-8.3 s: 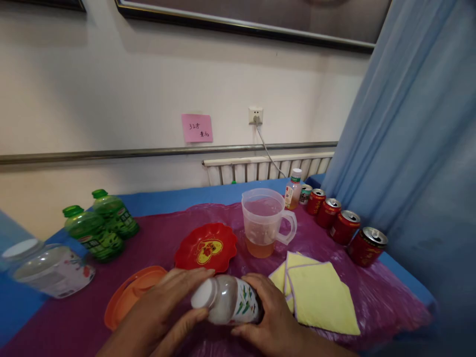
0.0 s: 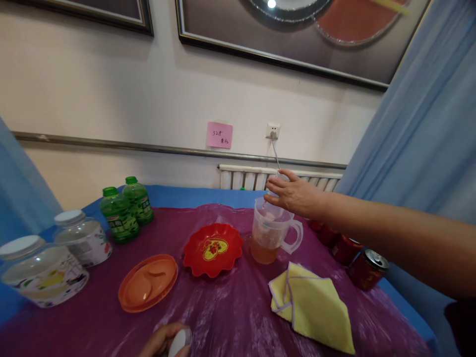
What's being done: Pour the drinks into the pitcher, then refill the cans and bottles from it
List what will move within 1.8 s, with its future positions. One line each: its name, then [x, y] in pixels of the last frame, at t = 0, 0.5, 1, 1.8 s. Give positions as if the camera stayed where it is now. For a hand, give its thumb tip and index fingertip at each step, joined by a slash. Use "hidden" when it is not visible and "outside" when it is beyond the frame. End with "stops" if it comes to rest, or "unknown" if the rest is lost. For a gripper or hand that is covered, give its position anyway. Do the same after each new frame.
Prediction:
clear bottle with green neck band: [274, 196] [291, 197] [310, 195] [249, 277]
right hand: [278, 197]/[266, 201] [302, 192]/[286, 189] [307, 207]/[315, 194] [253, 294]/[255, 262]

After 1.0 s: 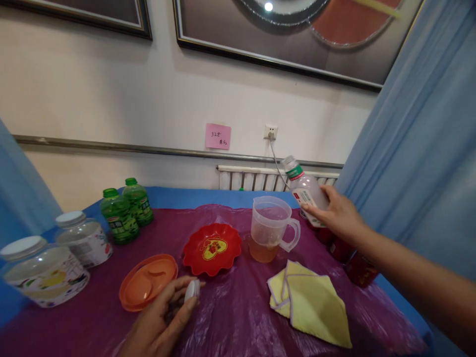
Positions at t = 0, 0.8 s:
clear bottle with green neck band: [306, 193] [247, 274]
right hand: [304, 205]/[311, 193] [252, 291]/[253, 260]

